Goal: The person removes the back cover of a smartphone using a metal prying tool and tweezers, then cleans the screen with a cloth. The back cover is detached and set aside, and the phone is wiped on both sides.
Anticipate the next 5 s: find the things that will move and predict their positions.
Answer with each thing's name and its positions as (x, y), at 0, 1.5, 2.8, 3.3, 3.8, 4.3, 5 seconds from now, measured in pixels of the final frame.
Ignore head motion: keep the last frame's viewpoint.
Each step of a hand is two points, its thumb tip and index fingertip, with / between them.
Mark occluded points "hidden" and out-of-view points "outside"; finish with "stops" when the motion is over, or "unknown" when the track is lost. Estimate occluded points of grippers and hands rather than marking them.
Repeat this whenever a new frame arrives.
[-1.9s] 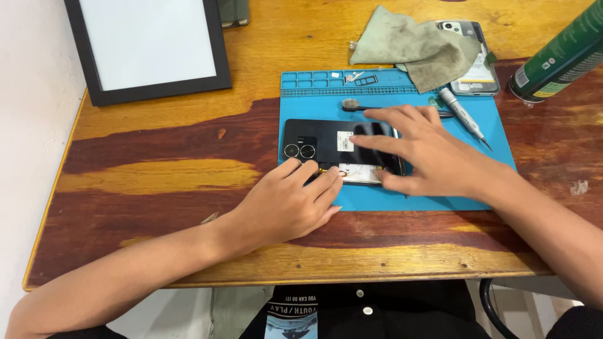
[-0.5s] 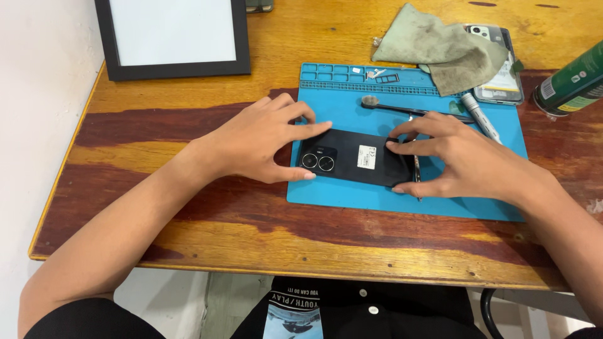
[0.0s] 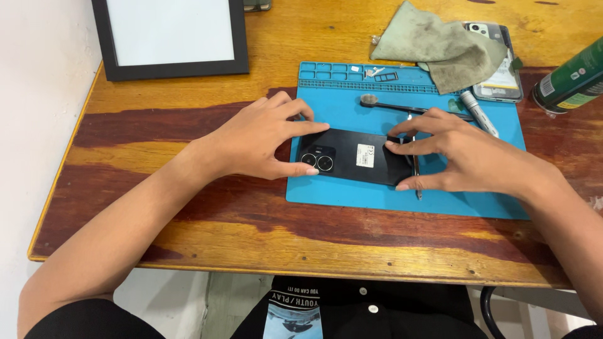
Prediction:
black phone back cover: (354, 156) (357, 154) (359, 158) (360, 157) (359, 155) (357, 156) (370, 131)
black smartphone body: (354, 159) (354, 159) (360, 160) (360, 160) (358, 158) (356, 158) (373, 131)
left hand: (311, 176)/(323, 130) (320, 176)/(340, 147) (322, 182)/(338, 146) (321, 183)/(336, 147) (322, 186)/(335, 140) (320, 137)/(318, 117) (319, 127)/(317, 136)
right hand: (399, 198)/(389, 151) (395, 192)/(366, 179) (395, 143)/(396, 143) (380, 187)/(394, 147) (382, 188)/(393, 141) (381, 189)/(391, 144) (412, 127)/(415, 88)

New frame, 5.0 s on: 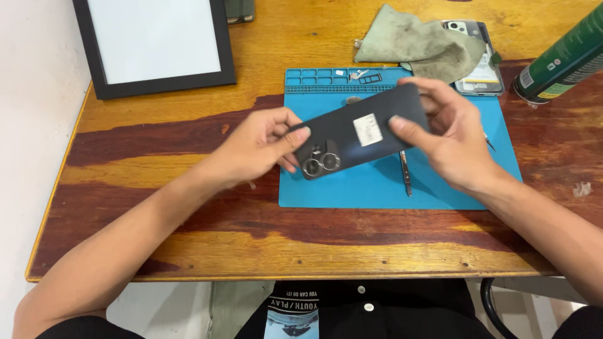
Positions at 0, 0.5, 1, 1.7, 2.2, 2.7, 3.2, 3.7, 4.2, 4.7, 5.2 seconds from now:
black phone back cover: (358, 132) (357, 189) (348, 175) (348, 201) (341, 198) (342, 207) (347, 173) (350, 163) (357, 162) (358, 153) (355, 154)
black smartphone body: (358, 133) (357, 190) (348, 176) (348, 202) (341, 199) (344, 210) (347, 180) (350, 166) (357, 165) (358, 156) (355, 157)
left hand: (308, 131)/(307, 140) (340, 181)/(342, 211) (335, 167)/(335, 199) (330, 164)/(346, 193) (331, 163)/(345, 189) (343, 179)/(343, 186) (338, 199)/(339, 175) (332, 192)/(326, 172) (311, 180)/(315, 187) (319, 186)/(290, 165) (314, 164)/(294, 168)
right hand: (398, 126)/(399, 88) (387, 138)/(365, 129) (372, 210)/(353, 170) (366, 220)/(355, 202) (368, 198)/(354, 189) (374, 198)/(363, 183) (382, 172)/(375, 165) (379, 175)/(373, 165) (384, 174)/(379, 163) (390, 163)/(385, 153) (388, 160)/(383, 152)

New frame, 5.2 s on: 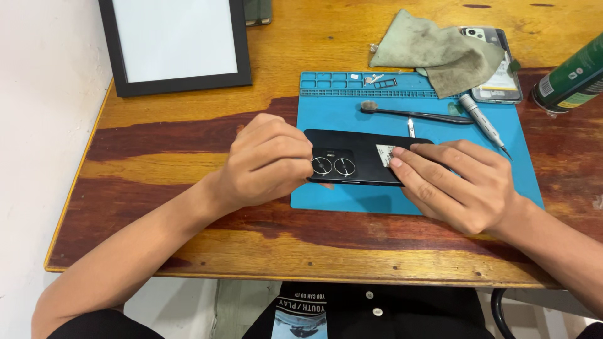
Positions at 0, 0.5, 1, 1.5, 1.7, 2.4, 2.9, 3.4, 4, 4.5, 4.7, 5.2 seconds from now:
black phone back cover: (367, 158) (368, 152) (361, 132) (353, 125) (355, 129) hidden hidden hidden hidden hidden (361, 145) (365, 160)
black smartphone body: (367, 161) (367, 155) (358, 139) (350, 130) (352, 134) (353, 151) (354, 152) (354, 154) (354, 155) (358, 157) (361, 152) (364, 164)
metal prying tool: (412, 130) (412, 130) (412, 130) (412, 130) (412, 130) (412, 130) (412, 130) (412, 130) (412, 130) (412, 130) (412, 130) (423, 154)
left hand: (326, 167)/(306, 170) (321, 170)/(314, 172) (315, 127)/(297, 123) (301, 115)/(286, 117) (294, 122)/(289, 126) (309, 134)/(299, 130) (314, 138)/(298, 130) (316, 147)/(293, 125) (320, 184)/(313, 131) (325, 157)/(317, 133) (314, 156)/(309, 144) (318, 201)/(314, 179)
right hand: (401, 164)/(396, 156) (399, 184)/(378, 164) (397, 157)/(406, 138) (401, 156)/(409, 145) (405, 162)/(415, 152) (400, 143)/(392, 125) (387, 189)/(391, 129) (389, 190)/(387, 131) (391, 174)/(386, 130) (392, 174)/(406, 141) (398, 166)/(409, 150) (428, 175)/(443, 169)

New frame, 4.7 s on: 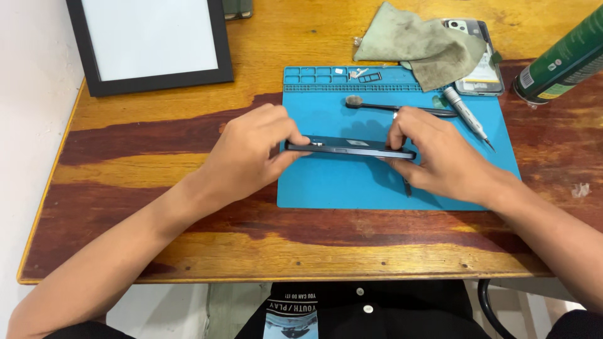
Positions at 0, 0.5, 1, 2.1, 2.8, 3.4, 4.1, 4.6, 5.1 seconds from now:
black phone back cover: (349, 142) (354, 157) (354, 164) (362, 161) (356, 162) (358, 167) stops
black smartphone body: (350, 149) (353, 161) (350, 166) (355, 164) (355, 164) (357, 168) stops
metal prying tool: (407, 186) (409, 151) (429, 135) (397, 163) (391, 203) (407, 169) (407, 169) (400, 170) (400, 171)
left hand: (301, 154)/(296, 142) (307, 200)/(302, 178) (313, 192)/(321, 148) (334, 201)/(345, 183) (329, 194)/(344, 185) (322, 200)/(318, 138) (308, 192)/(318, 144) (307, 194)/(329, 143) (306, 196)/(325, 151)
right hand: (387, 163)/(398, 146) (417, 170)/(431, 164) (442, 152)/(452, 143) (397, 193)/(369, 147) (404, 209)/(378, 189) (397, 201)/(393, 140) (400, 193)/(394, 145) (394, 197)/(390, 147) (394, 199)/(391, 147)

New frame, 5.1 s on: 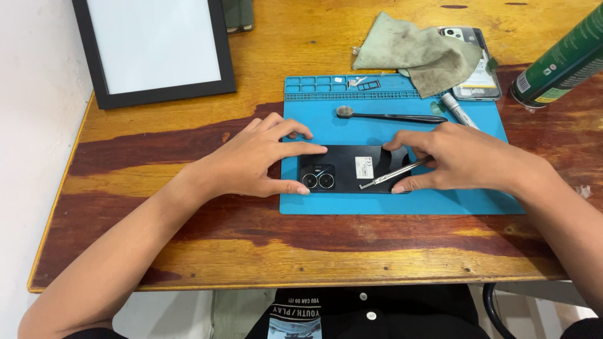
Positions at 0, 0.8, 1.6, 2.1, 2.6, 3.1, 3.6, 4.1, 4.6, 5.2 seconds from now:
black phone back cover: (355, 169) (355, 169) (360, 175) (359, 183) (360, 191) (358, 182) (356, 170) (355, 171) (362, 136) (364, 138)
metal prying tool: (397, 172) (397, 173) (403, 178) (411, 185) (414, 196) (403, 180) (394, 155) (397, 172) (419, 113) (417, 93)
left hand: (304, 199)/(322, 155) (303, 199)/(313, 146) (305, 203)/(314, 149) (315, 177)/(302, 169) (330, 191)/(302, 182) (323, 181)/(303, 168) (316, 201)/(312, 147) (314, 203)/(309, 150) (309, 145)/(297, 149) (303, 137)/(296, 153)
right hand: (391, 200)/(387, 150) (391, 199)/(388, 149) (397, 187)/(417, 166) (393, 186)/(432, 181) (398, 193)/(432, 189) (400, 178)/(422, 172) (385, 159)/(395, 145) (393, 206)/(394, 142) (408, 125)/(419, 131) (416, 113)/(411, 139)

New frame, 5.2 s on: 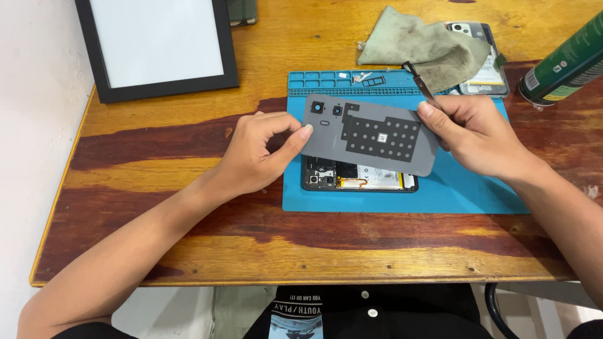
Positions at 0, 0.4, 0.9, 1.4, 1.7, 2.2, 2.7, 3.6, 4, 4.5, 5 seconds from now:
black phone back cover: (369, 135) (369, 138) (364, 140) (362, 137) (358, 135) (333, 127) (328, 167) (329, 171) (329, 172) (337, 168) (345, 163)
metal prying tool: (425, 89) (422, 96) (415, 105) (417, 103) (420, 102) (435, 152) (388, 172) (389, 175) (387, 177) (390, 173) (391, 171)
left hand: (308, 132)/(301, 149) (314, 141)/(296, 154) (314, 146)/(296, 157) (313, 146)/(319, 148) (327, 175)/(333, 167) (318, 149)/(331, 158) (274, 131)/(330, 151) (298, 153)/(340, 157) (299, 157)/(342, 161) (321, 178)/(346, 136) (323, 174)/(341, 131)
right hand: (423, 109)/(417, 136) (419, 112)/(422, 141) (413, 119)/(417, 144) (413, 119)/(418, 144) (414, 120)/(412, 144) (400, 153)/(390, 148) (402, 169)/(386, 152) (402, 172)/(379, 158) (400, 175)/(378, 158) (401, 171)/(381, 148) (400, 173)/(380, 149)

